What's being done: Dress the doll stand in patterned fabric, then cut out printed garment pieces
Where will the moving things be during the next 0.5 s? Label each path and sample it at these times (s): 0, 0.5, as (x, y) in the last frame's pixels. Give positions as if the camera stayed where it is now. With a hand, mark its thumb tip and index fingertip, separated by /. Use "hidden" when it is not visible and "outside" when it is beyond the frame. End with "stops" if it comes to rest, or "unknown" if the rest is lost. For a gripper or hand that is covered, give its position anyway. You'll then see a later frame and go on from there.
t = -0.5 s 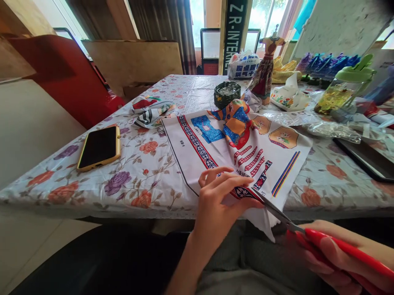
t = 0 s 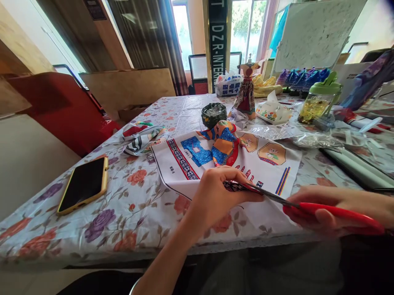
red-handled scissors: (307, 218) (301, 173)
left hand: (266, 201)/(255, 192) (259, 159)/(265, 159)

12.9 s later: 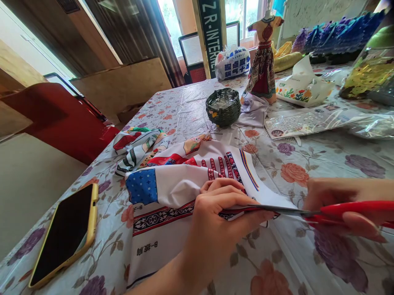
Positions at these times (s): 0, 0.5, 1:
left hand: (274, 217)/(269, 214) (274, 216)/(267, 210) (266, 211)/(265, 212)
right hand: (325, 229)/(359, 239) (332, 228)/(344, 233) (332, 228)/(338, 232)

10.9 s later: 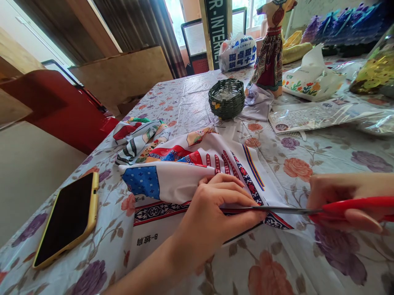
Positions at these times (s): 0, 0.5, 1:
white printed fabric sheet: (194, 180) (190, 178) (191, 166)
red-handled scissors: (323, 212) (326, 211) (331, 210)
left hand: (266, 215)/(264, 216) (255, 243)/(252, 197) (249, 225)/(243, 196)

